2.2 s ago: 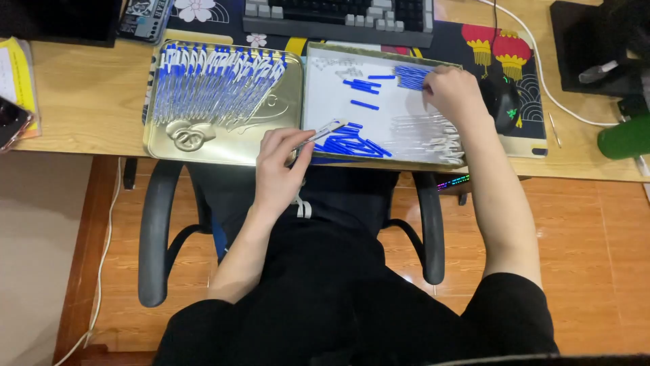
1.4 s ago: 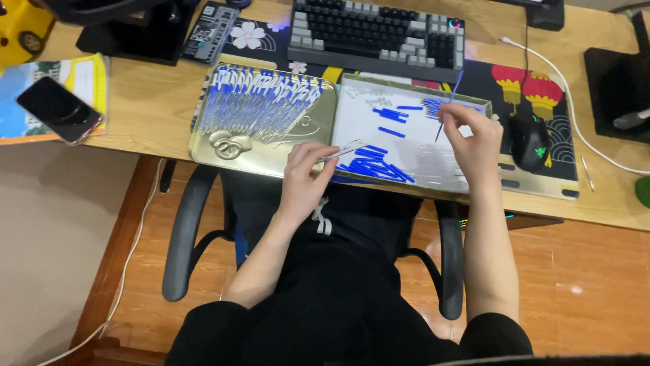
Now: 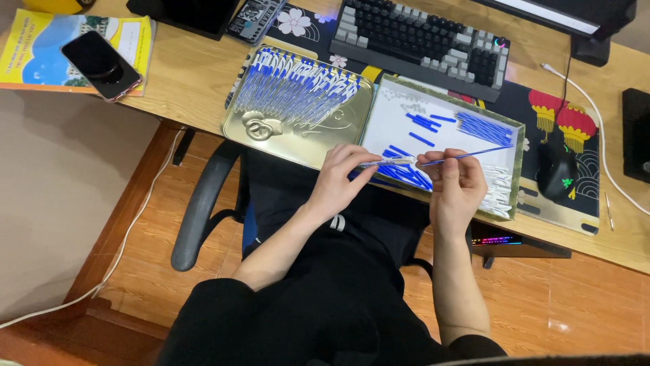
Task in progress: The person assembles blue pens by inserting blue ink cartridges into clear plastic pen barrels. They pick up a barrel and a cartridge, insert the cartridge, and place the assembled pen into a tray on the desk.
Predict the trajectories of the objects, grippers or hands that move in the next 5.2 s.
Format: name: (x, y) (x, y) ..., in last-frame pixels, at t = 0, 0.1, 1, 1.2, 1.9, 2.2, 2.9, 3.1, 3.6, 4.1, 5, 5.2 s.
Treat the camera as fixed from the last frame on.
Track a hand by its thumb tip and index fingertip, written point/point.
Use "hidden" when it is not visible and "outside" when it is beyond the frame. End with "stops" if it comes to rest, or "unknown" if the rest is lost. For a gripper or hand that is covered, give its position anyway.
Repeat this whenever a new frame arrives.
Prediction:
clear pen barrel with white clip: (386, 162) (388, 163) (392, 163) (387, 161) (377, 151) (376, 152) (380, 160) (381, 159) (385, 161) (385, 163) (391, 157) (394, 152)
thin blue ink cartridge: (465, 156) (473, 157) (442, 159) (427, 160) hidden hidden hidden hidden hidden hidden hidden hidden
short blue pen plunger: hidden hidden hidden hidden (440, 118) (445, 120) (434, 152) (430, 150) (442, 151) (438, 157) stops
left hand: (376, 168)/(381, 159) (377, 168)/(381, 159) (379, 170)/(384, 160) (376, 168)/(381, 158) (369, 157)/(372, 150) (369, 158)/(374, 150) (369, 166)/(373, 157) (370, 164)/(373, 156) (381, 165)/(386, 159) (381, 166)/(382, 159) (377, 161)/(382, 154) (382, 153)/(389, 147)
right hand: (450, 159)/(447, 151) (457, 159)/(454, 152) (426, 160)/(423, 156) (416, 163)/(413, 154) (447, 118)/(450, 126) (447, 123)/(452, 123) (428, 151)/(440, 142) (422, 151)/(431, 141) (436, 152)/(442, 139) (433, 159)/(438, 147) (426, 155)/(427, 149) (427, 153)/(428, 146)

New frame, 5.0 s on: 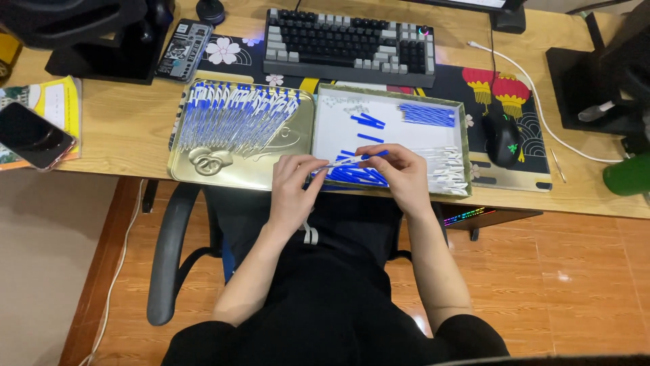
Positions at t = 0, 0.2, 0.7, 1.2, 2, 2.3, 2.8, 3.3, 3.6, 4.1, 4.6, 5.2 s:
clear pen barrel with white clip: (337, 164) (338, 159) (347, 158) (357, 160) (342, 142) (370, 167) (353, 150) (371, 160) (364, 159) (300, 124) (298, 109) (291, 123)
short blue pen plunger: (374, 155) (376, 153) (378, 163) (375, 153) (371, 137) hidden hidden hidden (392, 157) hidden hidden hidden
left hand: (325, 171)/(327, 164) (328, 162)/(332, 156) (348, 160)/(350, 154) (361, 164)/(362, 152) (347, 148)/(341, 138) (378, 170)/(375, 158) (357, 154)/(350, 148) (375, 165)/(370, 155) (368, 162)/(363, 153) (305, 130)/(296, 137) (304, 114)/(289, 101) (338, 144)/(337, 144)
right hand: (367, 156)/(367, 150) (368, 154)/(368, 147) (394, 150)/(404, 113) (401, 160)/(404, 114) (414, 143)/(389, 162) (384, 158)/(385, 121) (460, 150)/(471, 114) (395, 172)/(406, 118) (469, 152)/(484, 115) (508, 132)/(522, 118) (491, 132)/(496, 116) (415, 154)/(412, 149)

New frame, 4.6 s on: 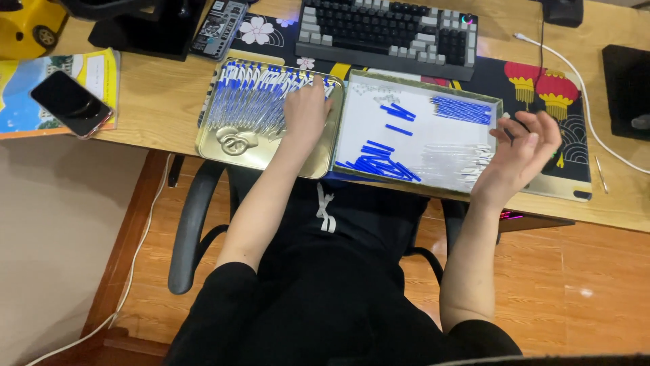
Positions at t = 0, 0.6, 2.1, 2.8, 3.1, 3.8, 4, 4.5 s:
clear pen barrel with white clip: (327, 96) (318, 111) stops
clear pen barrel with white clip: hidden hidden (371, 134) (329, 116) (332, 120) (362, 145) stops
small metal spring: hidden hidden hidden hidden (388, 99) (399, 127) (396, 134) (396, 138)
left hand: (333, 102)/(318, 87) (365, 135)/(364, 135) (353, 137)/(365, 125) (319, 141)/(327, 130) (320, 143)/(327, 134) (338, 155)/(340, 145) stops
right hand: (533, 135)/(540, 117) (445, 151)/(442, 146) (379, 129)/(375, 119) (401, 99)/(399, 102) (392, 98)/(390, 98) (400, 111)/(404, 106) (403, 127)/(407, 123) (401, 135)/(406, 131)

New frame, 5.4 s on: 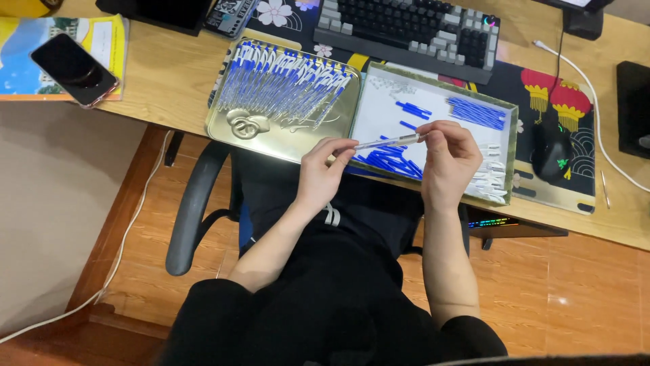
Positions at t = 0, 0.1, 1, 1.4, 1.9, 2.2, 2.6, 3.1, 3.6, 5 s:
clear pen barrel with white clip: (382, 143) (380, 145) (379, 141) (378, 138) (356, 142) (356, 143) (356, 145) (360, 142) (381, 142) (363, 136)
thin blue ink cartridge: hidden hidden hidden hidden hidden hidden hidden (521, 100) (495, 135) (364, 135)
left hand: (354, 149)/(358, 142) (353, 150)/(357, 143) (354, 149)/(358, 141) (354, 148)/(359, 136) (359, 145)/(367, 134) (360, 147)/(367, 134) (361, 151)/(365, 137) (360, 148)/(365, 132) (379, 149)/(387, 135) (364, 141)/(369, 129)
right hand: (432, 130)/(433, 126) (427, 130)/(429, 125) (425, 128)/(426, 125) (415, 131)/(417, 123) (436, 109)/(434, 108) (473, 125)/(479, 118) (470, 125)/(481, 119) (519, 102)/(513, 103) (493, 134)/(489, 124) (418, 125)/(415, 115)

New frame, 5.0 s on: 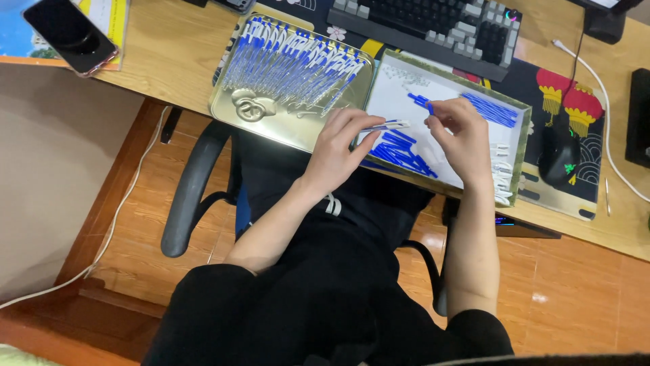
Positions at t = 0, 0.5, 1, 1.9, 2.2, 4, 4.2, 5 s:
clear pen barrel with white clip: (377, 127) (385, 135) (394, 140) (455, 125) (465, 121) (469, 114) (469, 120) (420, 170)
short blue pen plunger: (430, 109) (440, 131) (432, 141) (504, 133) (509, 122) hidden (488, 92) hidden
black smartphone: (71, 35) (71, 35) (71, 35) (71, 35) (46, 5) (36, 21) (46, 23) hidden
left hand: (376, 132)/(384, 119) (385, 139)/(394, 131) (389, 141)/(398, 136) (218, 21)/(220, 7) (87, 14)/(52, 18) outside outside (411, 169)/(421, 141)
right hand: (432, 119)/(431, 108) (439, 131)/(445, 123) (435, 140)/(439, 118) (466, 126)/(465, 113) (475, 119)/(474, 109) (468, 116)/(461, 105) (476, 112)/(463, 99) (479, 152)/(467, 121)

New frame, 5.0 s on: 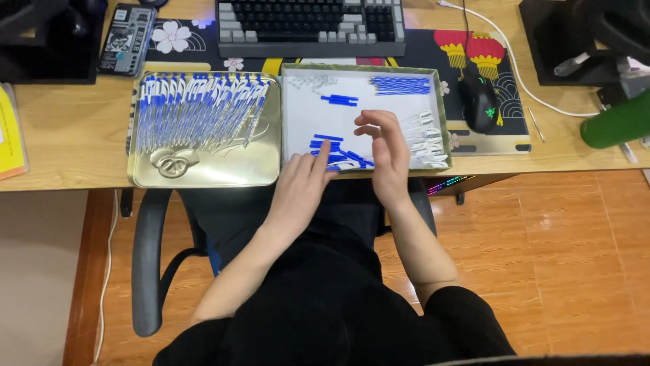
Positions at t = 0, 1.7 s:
clear pen barrel with white clip: (340, 169) (319, 189)
left hand: (333, 170)/(330, 143) (324, 190)/(322, 182)
right hand: (371, 140)/(356, 113) (352, 166)/(324, 151)

